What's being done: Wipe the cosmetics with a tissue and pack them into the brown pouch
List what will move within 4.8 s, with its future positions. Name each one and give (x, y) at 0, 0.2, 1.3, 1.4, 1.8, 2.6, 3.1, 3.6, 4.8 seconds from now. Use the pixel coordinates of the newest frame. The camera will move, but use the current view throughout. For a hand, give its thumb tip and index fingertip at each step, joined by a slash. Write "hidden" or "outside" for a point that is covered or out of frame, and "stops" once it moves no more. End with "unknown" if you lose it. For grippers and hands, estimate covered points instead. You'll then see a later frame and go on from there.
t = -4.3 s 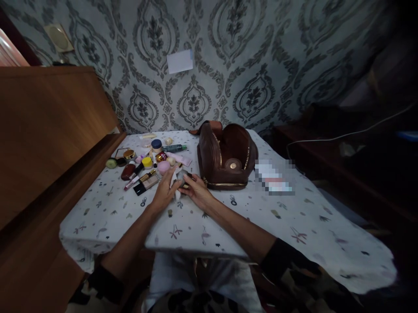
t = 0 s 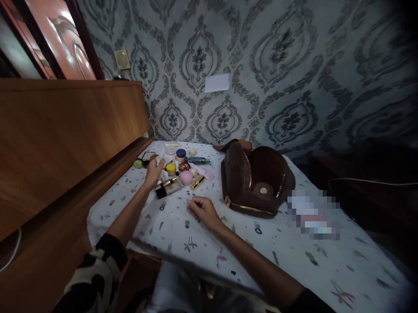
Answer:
white tissue: hidden (157, 158) (194, 193) (194, 191) (191, 182) (194, 198) (192, 188) (184, 182) (188, 200)
frosted jar with gold lid: (153, 158) (159, 162) (200, 187) (200, 186) (199, 185) (198, 194) (199, 187) (199, 186) (196, 198)
right hand: (187, 199)/(192, 211) (188, 199)/(190, 210) (211, 184)/(205, 186) (211, 184)/(203, 186) (209, 185)/(202, 188) (195, 200)/(198, 188) (201, 193)/(202, 183) (208, 188)/(207, 184) (191, 206)/(197, 188)

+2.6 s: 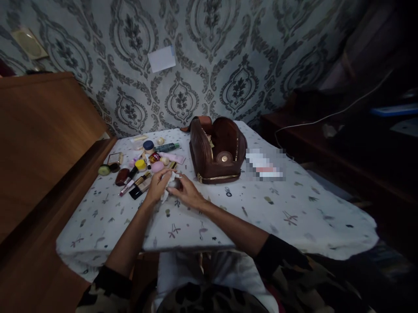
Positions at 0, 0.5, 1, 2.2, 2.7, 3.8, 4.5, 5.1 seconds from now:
white tissue: (167, 188) (162, 179) (155, 175) (162, 191) (161, 188) (162, 183) (165, 186) (167, 175)
left hand: (172, 171)/(176, 171) (166, 171)/(165, 160) (147, 161)/(152, 161) (165, 175)/(164, 177) (167, 170)/(167, 171) (158, 163)/(165, 169) (161, 165)/(171, 167) (175, 174)/(169, 163)
right hand: (168, 189)/(169, 176) (170, 181)/(171, 170) (176, 173)/(176, 170) (165, 197)/(167, 177) (166, 194)/(169, 174) (168, 185)/(173, 182) (172, 177)/(177, 178) (175, 171)/(174, 174)

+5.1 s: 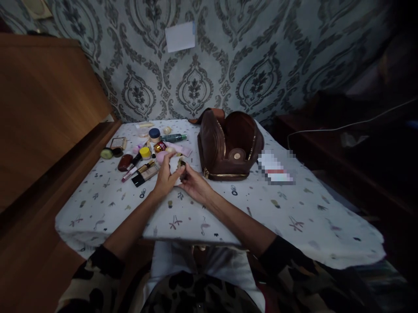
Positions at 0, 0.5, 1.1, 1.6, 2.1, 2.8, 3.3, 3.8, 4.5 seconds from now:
white tissue: (174, 166) (170, 177) (173, 179) (169, 172) (172, 171) (169, 176) (169, 176) (165, 162) (170, 168)
frosted jar with gold lid: (181, 168) (177, 171) (180, 175) (177, 178) (179, 177) (176, 175) (176, 176) (172, 176) (176, 176)
left hand: (183, 166)/(177, 154) (170, 155)/(182, 163) (175, 159)/(186, 166) (169, 155)/(175, 162) (178, 161)/(183, 163) (174, 158)/(181, 161) (173, 155)/(183, 163) (166, 152)/(172, 160) (170, 152)/(180, 163)
right hand: (184, 163)/(181, 166) (180, 168)/(178, 168) (179, 171)/(178, 167) (176, 173)/(177, 168) (179, 168)/(177, 169) (180, 167)/(177, 170) (180, 168)/(176, 169) (178, 171)/(175, 171) (180, 168)/(178, 169)

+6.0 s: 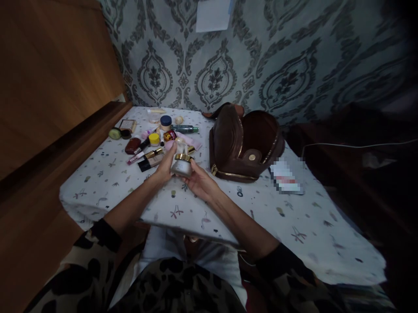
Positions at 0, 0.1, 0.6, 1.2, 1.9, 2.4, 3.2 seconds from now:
white tissue: hidden (179, 150) (179, 150) (182, 153) (181, 156) (182, 168) (173, 155)
frosted jar with gold lid: (182, 164) (183, 164) (184, 162) (189, 161) (193, 161) (195, 159) (196, 157)
right hand: (188, 158)/(184, 160) (189, 158)/(185, 159) (187, 164)/(188, 157) (182, 169)/(190, 153) (185, 167)/(194, 153) (187, 166)/(198, 151) (192, 160)/(204, 152)

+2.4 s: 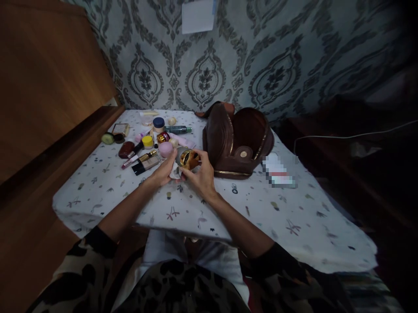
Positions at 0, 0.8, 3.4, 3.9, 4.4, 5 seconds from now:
white tissue: (176, 170) (167, 157) (179, 163) (179, 165) (166, 147) (152, 128)
left hand: (177, 146)/(191, 160) (161, 139)/(165, 144) (183, 154)/(174, 154) (185, 154)/(180, 157) unknown
right hand: (180, 167)/(190, 151) (185, 161)/(197, 152) (237, 114)/(240, 109) (219, 134)/(221, 128) (233, 141)/(234, 142) (212, 175)/(203, 171)

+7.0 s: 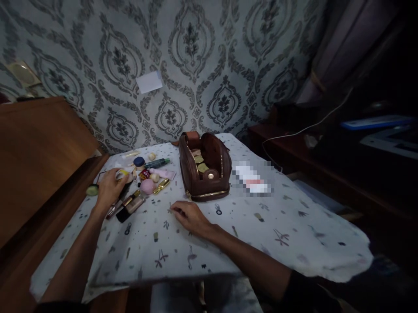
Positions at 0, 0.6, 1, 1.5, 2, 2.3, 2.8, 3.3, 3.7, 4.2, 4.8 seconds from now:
white tissue: (127, 173) (177, 187) (175, 194) (168, 194) (171, 191) (172, 197) (166, 196) (165, 198) (172, 191) (166, 206) (168, 223)
small jar with yellow lid: (122, 175) (181, 200) (182, 203) (176, 193) (180, 195) (176, 196) (175, 200) (173, 202) (173, 205) (173, 197) (169, 210)
left hand: (128, 175)/(123, 170) (177, 199)/(180, 196) (178, 202)/(184, 196) (168, 196)/(170, 185) (174, 205)/(177, 200) (175, 204)/(176, 188) (171, 200)/(172, 191) (168, 200)/(171, 194) (171, 201)/(172, 204) (164, 194)/(161, 191) (169, 196)/(172, 207)
right hand: (175, 212)/(169, 211) (173, 206)/(173, 196) (174, 209)/(173, 198) (175, 199)/(174, 190) (178, 195)/(176, 191) (177, 194)/(172, 195) (174, 199)/(173, 196) (172, 203)/(176, 197) (174, 202)/(178, 196) (175, 198)/(177, 194) (170, 218)/(166, 203)

